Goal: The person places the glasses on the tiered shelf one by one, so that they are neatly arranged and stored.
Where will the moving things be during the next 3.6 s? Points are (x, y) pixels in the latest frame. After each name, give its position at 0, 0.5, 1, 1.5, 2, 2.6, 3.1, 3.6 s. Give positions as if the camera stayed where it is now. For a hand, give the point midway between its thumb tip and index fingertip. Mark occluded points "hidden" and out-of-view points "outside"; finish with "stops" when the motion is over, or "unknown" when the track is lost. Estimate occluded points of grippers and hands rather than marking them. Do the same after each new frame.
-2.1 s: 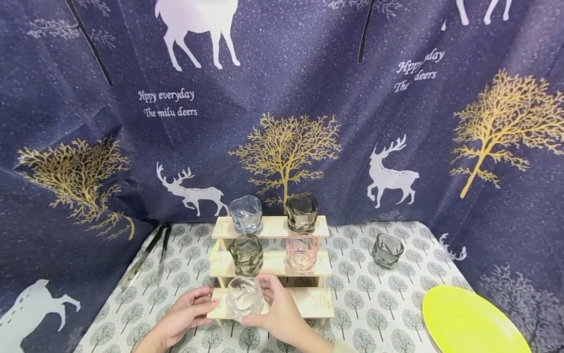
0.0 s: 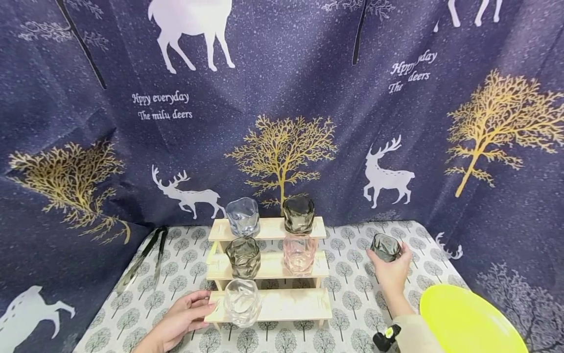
dark gray glass: (386, 248) (385, 248) (386, 248) (383, 251) (369, 258) (352, 281) (322, 293) (308, 298)
right hand: (387, 247) (386, 248) (386, 249) (383, 251) (369, 256) (348, 281) (319, 294) (303, 298)

